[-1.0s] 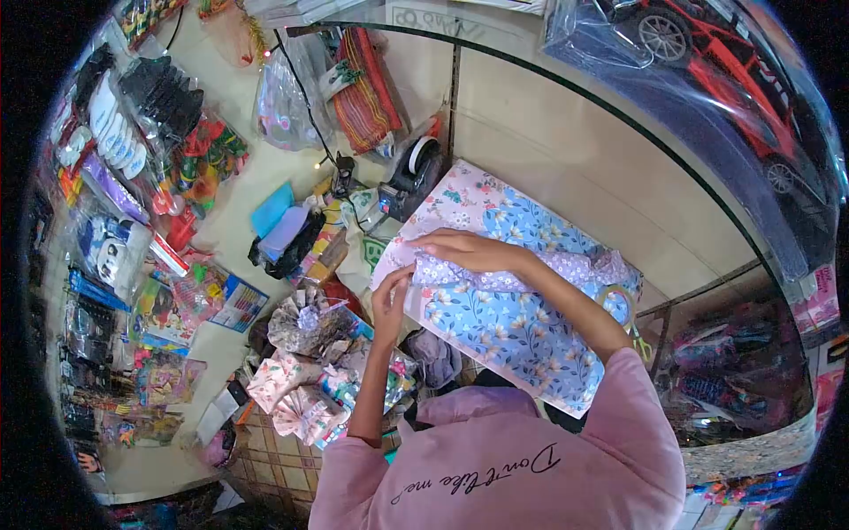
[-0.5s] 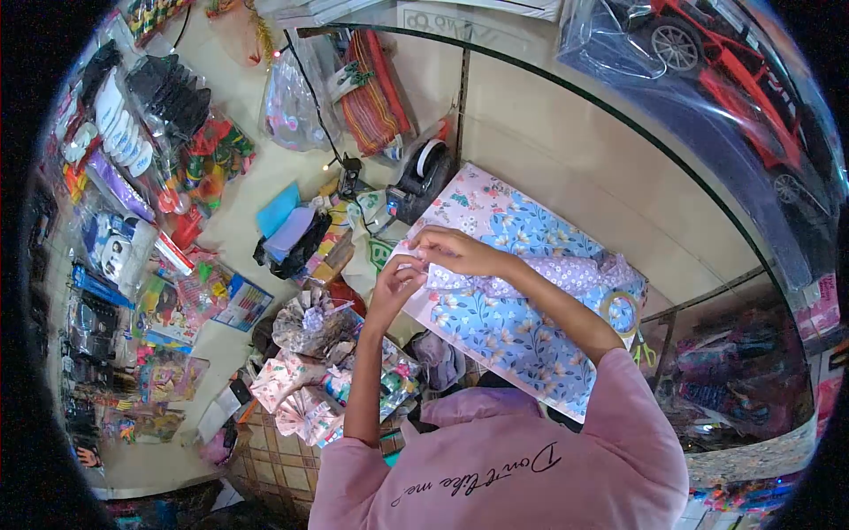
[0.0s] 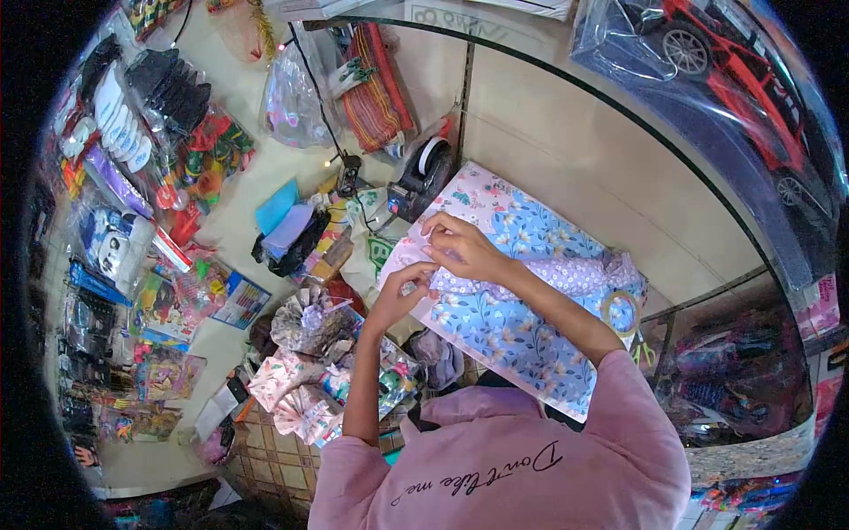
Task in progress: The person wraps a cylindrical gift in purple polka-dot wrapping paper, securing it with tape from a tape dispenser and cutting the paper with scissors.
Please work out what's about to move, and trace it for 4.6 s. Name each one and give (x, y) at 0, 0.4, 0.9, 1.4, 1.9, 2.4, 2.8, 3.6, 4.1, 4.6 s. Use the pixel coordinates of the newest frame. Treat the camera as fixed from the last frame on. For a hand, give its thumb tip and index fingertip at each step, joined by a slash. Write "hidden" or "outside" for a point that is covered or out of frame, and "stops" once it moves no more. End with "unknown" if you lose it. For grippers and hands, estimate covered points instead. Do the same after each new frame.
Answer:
purple polka-dot wrapped cylindrical gift: (531, 277) (530, 276) (532, 277) (532, 276) (533, 273) (531, 273) (533, 275) (538, 276) (535, 302) (556, 311)
left hand: (425, 288)/(437, 267) (438, 297)/(433, 284) (452, 291)/(437, 285) (454, 297)/(444, 290) (453, 292)/(442, 285) (458, 295)/(448, 285) (458, 290)/(449, 284) (568, 327)/(573, 287) (566, 337)/(585, 296) (570, 338)/(586, 300)
right hand: (430, 252)/(441, 251) (432, 246)/(443, 245) (426, 254)/(430, 252) (446, 230)/(445, 228) (493, 280)/(490, 276) (488, 284)/(486, 282) (491, 282)/(485, 264) (605, 294)/(606, 272) (591, 329)/(592, 323) (640, 329)/(647, 309)

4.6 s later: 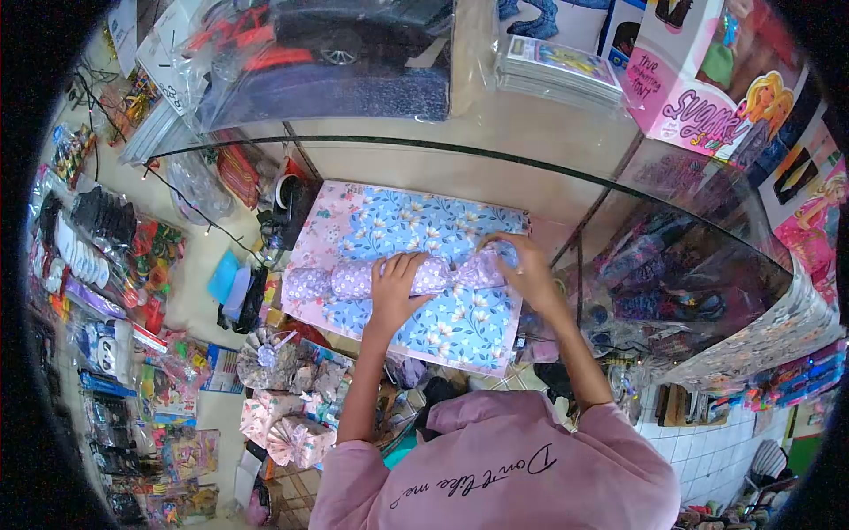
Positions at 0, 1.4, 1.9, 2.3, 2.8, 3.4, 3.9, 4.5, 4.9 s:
purple polka-dot wrapped cylindrical gift: (391, 277) (316, 373) (304, 448) (349, 467) (372, 480) (365, 485) (346, 466) (333, 453) (331, 451)
left hand: (432, 296)/(424, 256) (308, 406)/(272, 396) (301, 454)/(303, 440) (341, 475)/(347, 465) (367, 490)/(368, 477) (359, 498)/(362, 483) (341, 477)/(354, 471) (340, 468)/(343, 463) (339, 460)/(344, 454)
right hand: (492, 263)/(497, 239) (369, 365)/(337, 335) (343, 442)/(296, 417) (360, 459)/(336, 458) (389, 477)/(349, 474) (384, 472)/(356, 477) (357, 455)/(330, 456) (337, 445)/(322, 446) (346, 444)/(326, 442)

